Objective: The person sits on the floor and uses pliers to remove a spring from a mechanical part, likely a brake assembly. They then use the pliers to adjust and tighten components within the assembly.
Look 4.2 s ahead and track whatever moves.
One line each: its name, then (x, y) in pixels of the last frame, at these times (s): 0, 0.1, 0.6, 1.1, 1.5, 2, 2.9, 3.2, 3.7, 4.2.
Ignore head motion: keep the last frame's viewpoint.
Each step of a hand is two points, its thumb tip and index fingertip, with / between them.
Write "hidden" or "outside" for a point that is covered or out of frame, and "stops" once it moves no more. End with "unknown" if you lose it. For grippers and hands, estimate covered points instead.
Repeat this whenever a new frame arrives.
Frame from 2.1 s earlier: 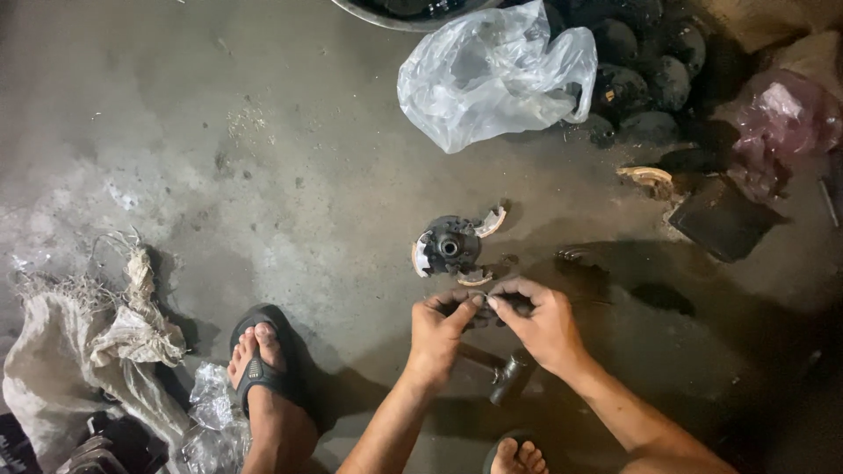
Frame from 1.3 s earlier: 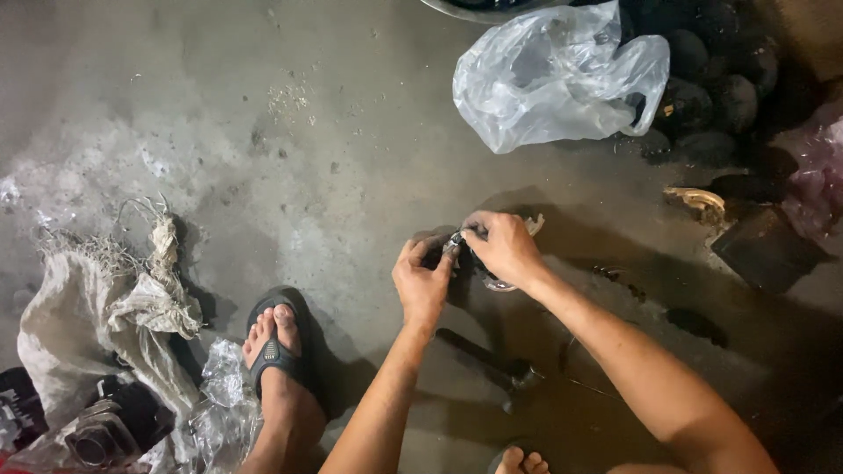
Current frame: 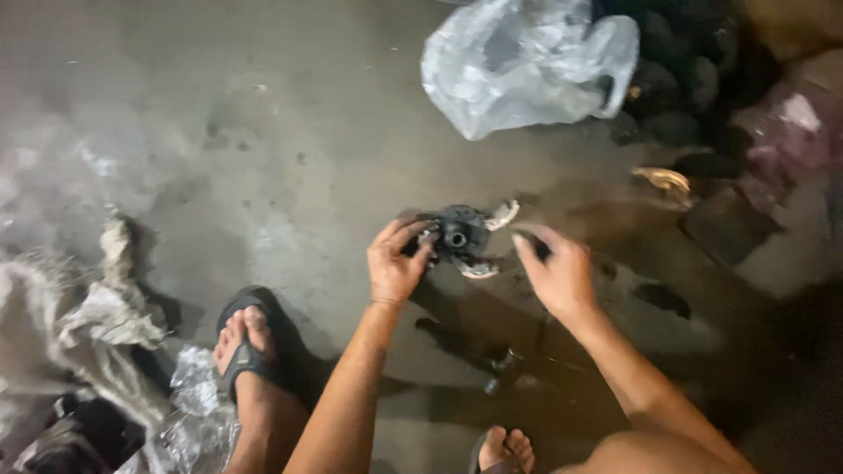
round metal clutch assembly with curved shoes: (457, 240) (460, 240) (469, 242) (465, 244) (450, 236) (442, 237) stops
metal pliers: (543, 329) (543, 329) (575, 340) (515, 303) (443, 258) (437, 257) (436, 256) (433, 246) stops
right hand: (515, 247)/(515, 232) (540, 269)/(544, 259) (564, 349)/(581, 342) unknown

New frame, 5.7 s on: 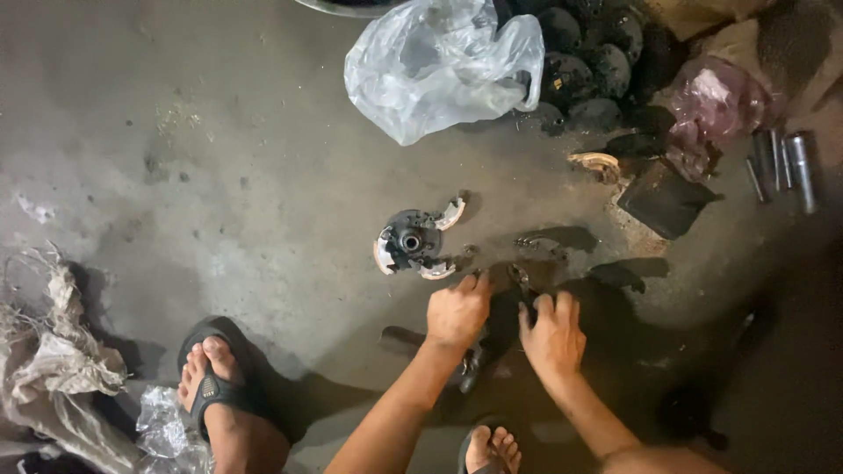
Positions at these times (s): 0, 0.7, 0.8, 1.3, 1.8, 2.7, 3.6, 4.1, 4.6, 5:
round metal clutch assembly with curved shoes: (411, 242) (411, 242) (411, 242) (403, 248) (403, 244) (398, 235) (398, 231) stops
metal pliers: (526, 295) (521, 293) (521, 293) (517, 291) (517, 291) (517, 291) (524, 284) (457, 251) (448, 251) (441, 248)
small metal spring: (482, 274) (483, 282) (469, 272) (424, 232) (417, 228) (417, 233) hidden hidden hidden hidden
left hand: (486, 288)/(487, 279) (482, 283)/(481, 284) (465, 274)/(468, 276) (411, 257)/(383, 233) (411, 252)/(385, 227) (405, 244)/(403, 229) (409, 241)/(409, 230) (410, 242)/(409, 230) (399, 248)/(411, 226) (402, 246)/(409, 226)
right hand: (522, 306)/(539, 305) (491, 288)/(489, 281) (477, 277)/(476, 270) (431, 226)/(430, 217) (419, 229)/(418, 221) (430, 232)/(424, 227) (521, 292)/(534, 278) (449, 244)/(460, 252) (444, 243)/(451, 261) (439, 237)/(448, 261)

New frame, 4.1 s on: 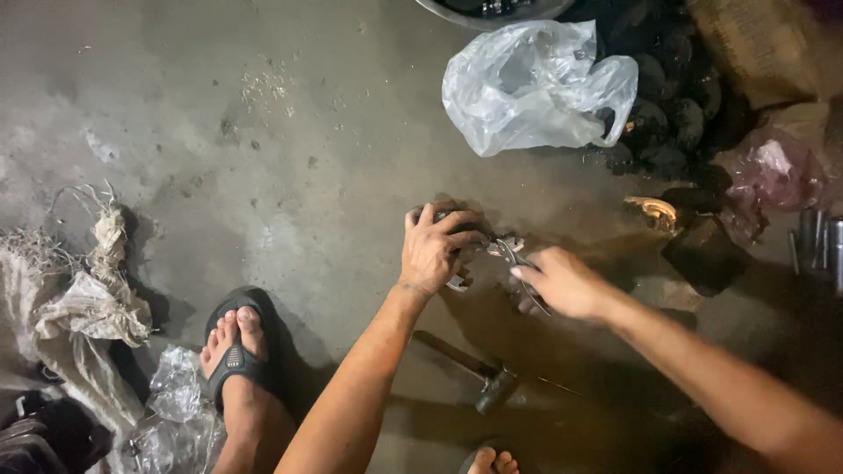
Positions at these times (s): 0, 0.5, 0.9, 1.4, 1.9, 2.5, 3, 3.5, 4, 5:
metal pliers: (520, 270) (510, 267) (505, 263) (507, 260) (505, 257) (504, 254) stops
left hand: (476, 250)/(480, 238) (461, 253)/(479, 234) stops
right hand: (516, 262)/(520, 271) (507, 259)/(510, 278) (506, 252)/(509, 277) (509, 254)/(511, 278) (508, 248)/(512, 272) (501, 248)/(506, 266) (497, 245)/(502, 262) (492, 241)/(496, 258) (490, 240)/(494, 255) (497, 249)/(502, 263)

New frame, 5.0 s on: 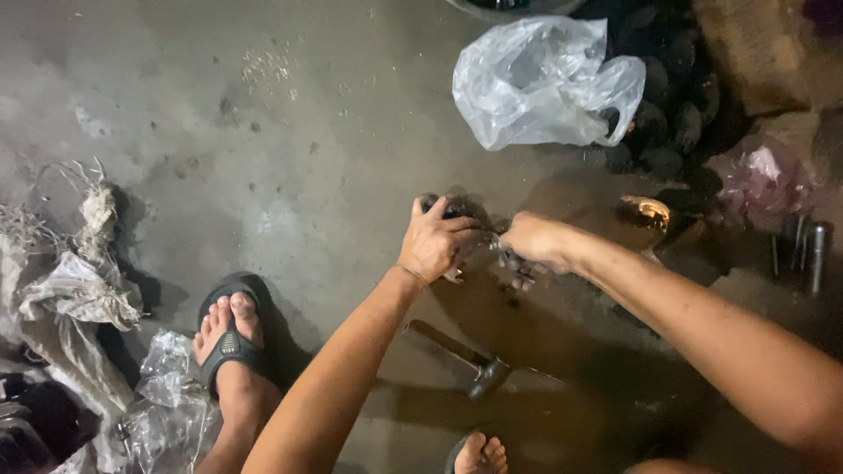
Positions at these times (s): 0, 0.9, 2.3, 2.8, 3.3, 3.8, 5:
round metal clutch assembly with curved shoes: (461, 225) (460, 227) (457, 228) (464, 243) (472, 253) stops
metal pliers: (503, 249) (499, 251) hidden (539, 298) (559, 346) (564, 350) hidden
left hand: (464, 248)/(478, 234) (463, 250)/(474, 236) (467, 250)/(476, 233) (468, 257)/(478, 234) (494, 316)/(500, 304) (496, 320)/(503, 310) (495, 305)/(489, 298)
right hand: (502, 245)/(506, 260) (500, 247)/(509, 264) (494, 246)/(503, 256) (533, 312)/(545, 321) (551, 346)/(561, 356) (546, 340)/(561, 331) (509, 306)/(513, 291)

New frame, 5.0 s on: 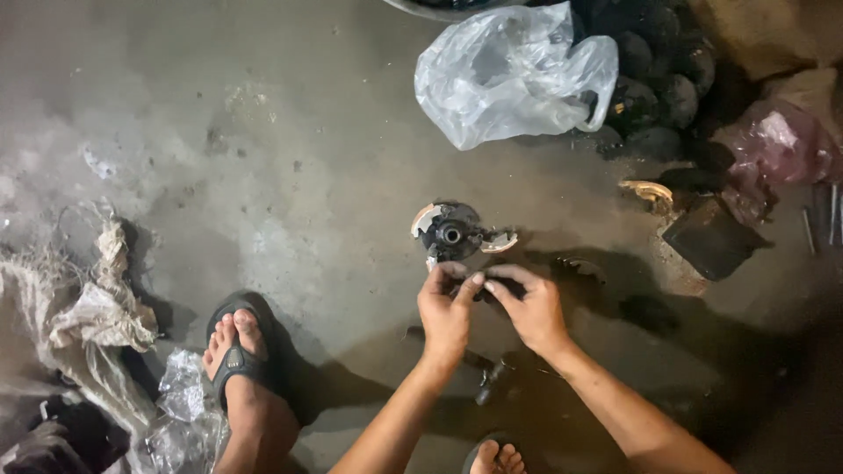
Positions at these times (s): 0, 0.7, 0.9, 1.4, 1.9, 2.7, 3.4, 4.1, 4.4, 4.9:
round metal clutch assembly with curved shoes: (452, 234) (447, 231) (443, 230) (440, 228) (439, 228) (438, 229) (441, 228) stops
metal pliers: hidden (527, 337) (527, 337) (527, 337) (527, 337) (527, 337) (543, 312) (467, 258) (458, 266) (453, 264)
small metal spring: (481, 280) (424, 268) (429, 261) (428, 254) (425, 254) (428, 257) (426, 256) (427, 251) hidden hidden
left hand: (479, 282)/(472, 276) (420, 268)/(413, 258) (418, 265)/(404, 249) (426, 261)/(414, 244) (421, 254)/(414, 247) (421, 263)/(413, 250) (431, 267)/(417, 243) stops
right hand: (493, 282)/(496, 267) (445, 254)/(446, 250) (441, 246)/(442, 237) (433, 240)/(436, 236) (431, 243)/(432, 238) (438, 255)/(435, 246) (525, 326)/(559, 315) (471, 262)/(484, 269) (456, 258)/(460, 265) (456, 251)/(461, 265)

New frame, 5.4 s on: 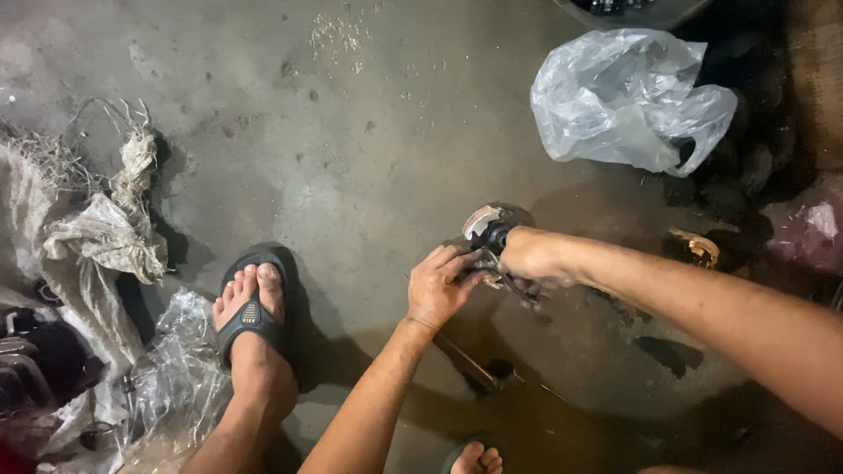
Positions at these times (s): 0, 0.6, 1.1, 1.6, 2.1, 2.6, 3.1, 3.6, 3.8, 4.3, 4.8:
metal pliers: (504, 274) (503, 274) (503, 271) (502, 268) (501, 270) (500, 269) (496, 268) (489, 263) stops
right hand: (503, 269)/(509, 282) (500, 262)/(505, 277) (504, 266)/(507, 282) (503, 262)/(504, 276) (500, 262)/(501, 280) (497, 253)/(497, 271) (497, 253)/(500, 270) (503, 259)/(506, 272) stops

